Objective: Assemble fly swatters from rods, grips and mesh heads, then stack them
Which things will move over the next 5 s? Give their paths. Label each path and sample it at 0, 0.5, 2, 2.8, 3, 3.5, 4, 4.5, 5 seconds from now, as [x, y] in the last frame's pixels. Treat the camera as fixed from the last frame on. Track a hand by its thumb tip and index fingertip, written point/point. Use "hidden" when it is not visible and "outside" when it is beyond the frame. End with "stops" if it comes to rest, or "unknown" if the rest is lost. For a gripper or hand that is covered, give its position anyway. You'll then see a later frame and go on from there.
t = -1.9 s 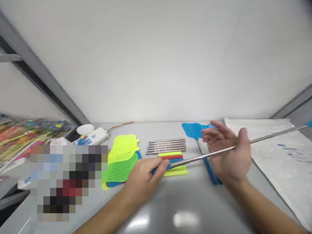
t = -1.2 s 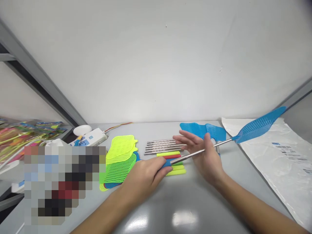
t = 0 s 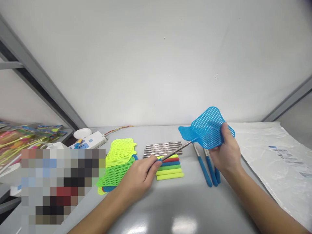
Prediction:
blue fly swatter: [191, 142] [184, 145] [204, 141] [201, 146] stops
left hand: [159, 162]/[154, 173] [161, 161]/[154, 173] [158, 158]/[157, 166] [158, 158]/[157, 166] [157, 158]/[156, 165] [170, 187]/[171, 191] [207, 194]/[207, 186] [213, 193]/[206, 182] [215, 187]/[211, 175]
right hand: [225, 123]/[214, 120] [208, 131]/[201, 131] [211, 151]/[205, 138] [204, 152]/[198, 144] [205, 152]/[198, 143] [220, 146]/[214, 141] [215, 161]/[215, 165] [213, 162]/[217, 168] [216, 157]/[219, 167]

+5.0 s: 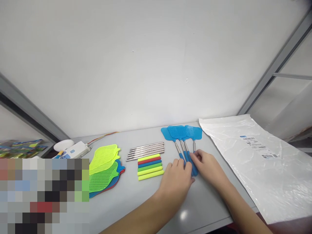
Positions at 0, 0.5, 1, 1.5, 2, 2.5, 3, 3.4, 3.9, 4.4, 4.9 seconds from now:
telescopic metal rod: [147, 146] [147, 146] [147, 146] [147, 146] [148, 149] [147, 136] [181, 149] [169, 157] [171, 152] [186, 138] [184, 138]
neon yellow grip: [151, 175] [151, 175] [151, 175] [151, 175] [151, 175] [151, 175] [151, 175] [150, 184] [155, 176] [156, 177] [167, 189]
left hand: [192, 180]/[188, 170] [193, 180]/[189, 166] [196, 183]/[189, 169] [147, 178]/[139, 179] [139, 182]/[133, 185] [143, 187]/[136, 186] [141, 187]/[135, 188] [138, 189]/[142, 186] [158, 179]/[157, 178] [158, 180]/[160, 181] [171, 189]/[172, 194]
right hand: [192, 153]/[195, 162] [190, 156]/[194, 162] [190, 154]/[193, 159] [165, 159]/[171, 160] [143, 146]/[145, 148] [148, 137]/[148, 137] [175, 152]/[177, 148] [165, 167]/[162, 161] [166, 160]/[165, 158] [183, 141]/[189, 147] [182, 144]/[187, 146]

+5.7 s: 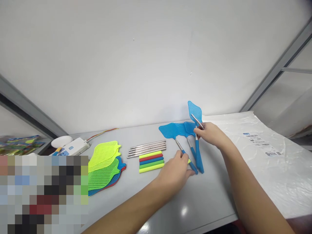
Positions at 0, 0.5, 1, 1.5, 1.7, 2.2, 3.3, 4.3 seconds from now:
blue fly swatter: [197, 135] [199, 136] [192, 138] [194, 139] [194, 140] [191, 141] [175, 136] hidden
telescopic metal rod: [199, 124] [201, 124] [191, 128] [193, 129] [193, 131] [193, 128] [180, 144] [157, 160]
neon yellow grip: [186, 162] [187, 158] [186, 168] [189, 172] [181, 177] [167, 185] [167, 173] [155, 175]
left hand: [195, 172]/[188, 165] [197, 167]/[189, 160] [194, 175]/[189, 171] [193, 178]/[192, 172] [186, 178]/[186, 180] [176, 181]/[177, 190] [171, 171]/[173, 182] [156, 171]/[156, 189]
right hand: [197, 130]/[198, 137] [199, 132]/[201, 136] [190, 136]/[194, 139] [192, 136]/[195, 139] [191, 137]/[195, 140] [191, 133]/[196, 137] [174, 136]/[175, 150] [167, 127]/[165, 155]

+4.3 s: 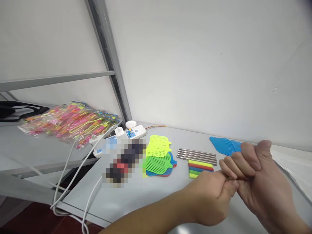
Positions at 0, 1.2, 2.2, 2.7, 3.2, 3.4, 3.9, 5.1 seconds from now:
telescopic metal rod: [241, 170] [171, 134] [205, 164] [211, 168] [212, 170] [211, 169] [208, 172] [202, 175]
neon yellow grip: [224, 184] hidden hidden hidden hidden hidden [192, 193] [187, 196]
neon yellow mesh swatter head: [158, 144] hidden [227, 137] [236, 147] [233, 146] [231, 147] [227, 146] [218, 150]
left hand: [237, 181]/[232, 200] [173, 136]/[176, 150] [207, 168]/[210, 181] [213, 174]/[214, 188] [213, 174]/[214, 189] [212, 174]/[214, 190] [206, 167]/[208, 189] [207, 166]/[213, 181]

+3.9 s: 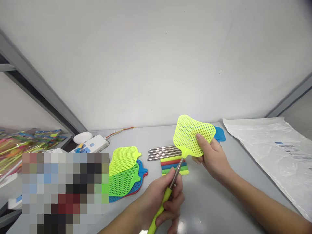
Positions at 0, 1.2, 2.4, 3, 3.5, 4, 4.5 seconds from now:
telescopic metal rod: [176, 174] [169, 181] [177, 172] [192, 157] [206, 155] [216, 146] [220, 146]
neon yellow grip: [160, 209] [154, 219] [150, 229] [147, 229] [145, 231] [138, 230] [133, 229]
neon yellow mesh swatter head: [193, 136] [188, 142] [203, 135] [223, 120] [260, 105] [298, 85] [305, 89]
left hand: [174, 168]/[177, 194] [174, 167]/[181, 183] [180, 170]/[178, 192] [183, 176]/[176, 197] [185, 182]/[177, 204] [183, 181]/[173, 202] [182, 182]/[170, 202]
right hand: [196, 135]/[195, 142] [180, 152]/[188, 169] [185, 151]/[192, 164] [192, 142]/[196, 158] [213, 130]/[215, 150] [215, 130]/[220, 151] [192, 150]/[199, 172]

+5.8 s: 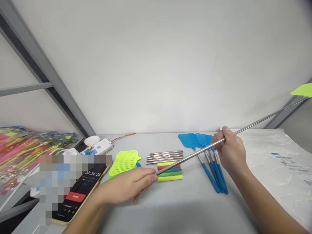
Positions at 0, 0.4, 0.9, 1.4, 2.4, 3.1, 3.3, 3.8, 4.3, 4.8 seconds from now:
telescopic metal rod: [227, 137] [230, 137] [228, 140] [224, 140] [184, 150] [176, 155] [176, 153] [208, 149] [204, 152] [204, 150]
neon yellow grip: hidden [149, 166] [145, 162] [163, 169] [159, 164] [163, 169] [168, 183] [216, 170] [214, 176] [211, 180]
neon yellow mesh swatter head: [305, 90] [298, 94] [290, 98] [283, 101] [222, 127] [207, 131] [185, 118] [198, 133] [197, 137] [196, 139]
left hand: [158, 174]/[147, 189] [151, 167]/[146, 179] [152, 162]/[148, 172] [166, 168]/[163, 179] [161, 163]/[160, 174] [164, 163]/[165, 178] [170, 167]/[174, 185] [175, 176]/[178, 187] [169, 170]/[168, 180] [173, 186]/[169, 194]
right hand: [223, 125]/[223, 144] [246, 121]/[241, 137] [231, 130]/[216, 131] [221, 134]/[198, 132] [223, 126]/[213, 121] [177, 160]/[169, 148] [170, 165]/[165, 168] [211, 154]/[210, 149] [205, 154]/[205, 153] [173, 148]/[174, 152]

